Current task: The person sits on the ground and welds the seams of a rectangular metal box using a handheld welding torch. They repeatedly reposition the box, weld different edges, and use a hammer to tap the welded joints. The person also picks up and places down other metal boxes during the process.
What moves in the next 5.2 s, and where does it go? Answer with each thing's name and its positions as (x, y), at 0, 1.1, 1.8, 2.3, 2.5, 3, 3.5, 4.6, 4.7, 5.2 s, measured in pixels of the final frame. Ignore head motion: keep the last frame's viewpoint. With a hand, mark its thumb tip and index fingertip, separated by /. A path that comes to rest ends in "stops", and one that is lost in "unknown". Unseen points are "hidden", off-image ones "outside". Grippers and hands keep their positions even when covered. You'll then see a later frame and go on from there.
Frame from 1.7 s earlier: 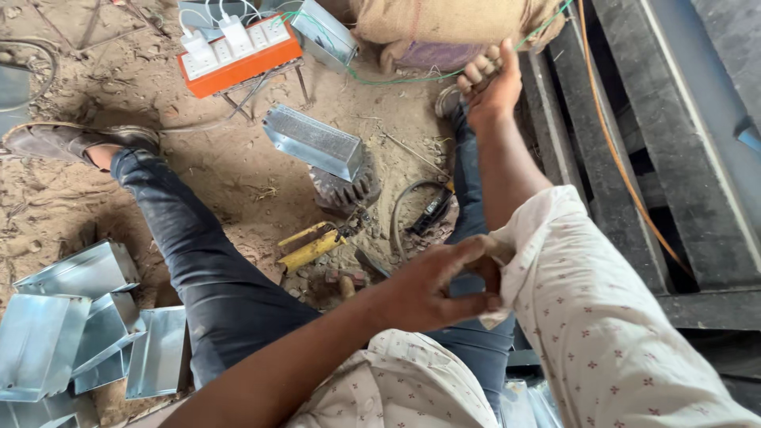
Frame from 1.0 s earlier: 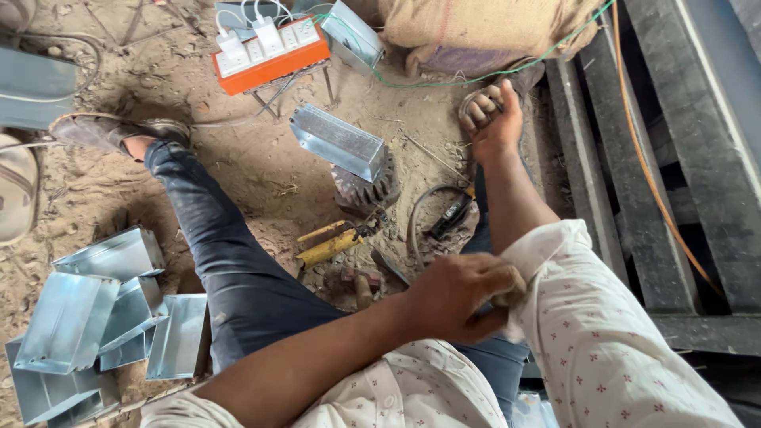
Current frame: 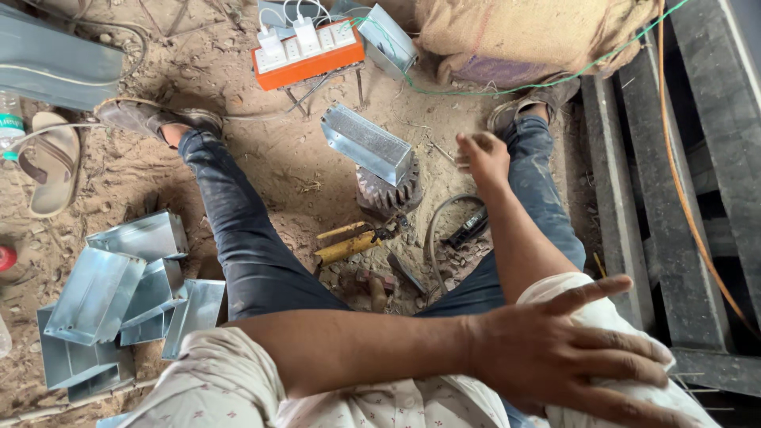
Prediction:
yellow and black welding electrode holder: (471, 226) (478, 209) (470, 202) (508, 172) (519, 207) (553, 254) (528, 250) (518, 289) (515, 289) (513, 285)
rectangular galvanized metal box: (367, 144) (367, 144) (367, 144) (367, 144) (367, 144) (373, 138) (385, 139) (374, 140) stops
left hand: outside/(675, 424) (457, 296)/(467, 237) (355, 194)/(354, 152) (350, 187)/(352, 147) (354, 188)/(354, 144) (368, 157)/(368, 135) (377, 158)/(388, 119) (364, 176)/(366, 143) (364, 178)/(367, 141) (360, 185)/(368, 148)
right hand: (462, 135)/(464, 139) (457, 211)/(475, 215) (466, 200)/(464, 207) (504, 188)/(514, 183) (528, 210)/(516, 199) (512, 265)/(545, 243) (484, 263)/(522, 243) (475, 304)/(514, 280) stops

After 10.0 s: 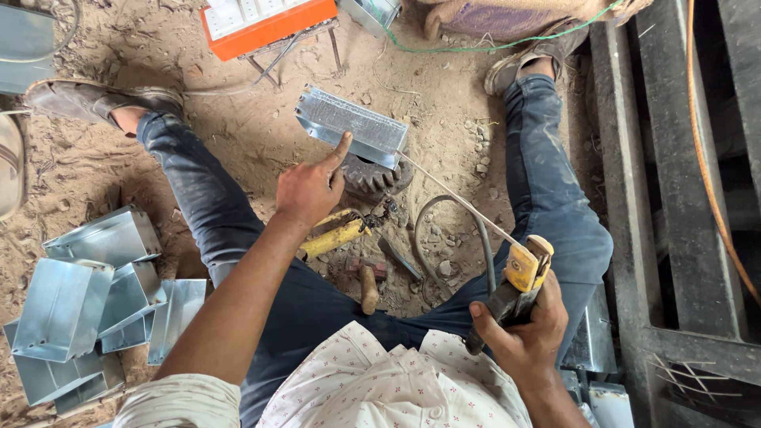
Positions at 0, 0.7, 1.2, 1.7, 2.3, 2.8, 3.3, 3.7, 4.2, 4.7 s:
yellow and black welding electrode holder: (515, 289) (520, 287) (525, 289) (523, 288) (521, 290) (516, 287) (532, 282) (526, 271) (525, 266) (543, 266)
right hand: (475, 304)/(515, 271) (477, 301)/(516, 268) (478, 300)/(519, 268) (477, 301)/(520, 262) (476, 302)/(516, 272) (472, 303)/(516, 264) (485, 295)/(527, 262) (483, 286)/(523, 253) (479, 285)/(518, 256) (497, 280)/(535, 251)

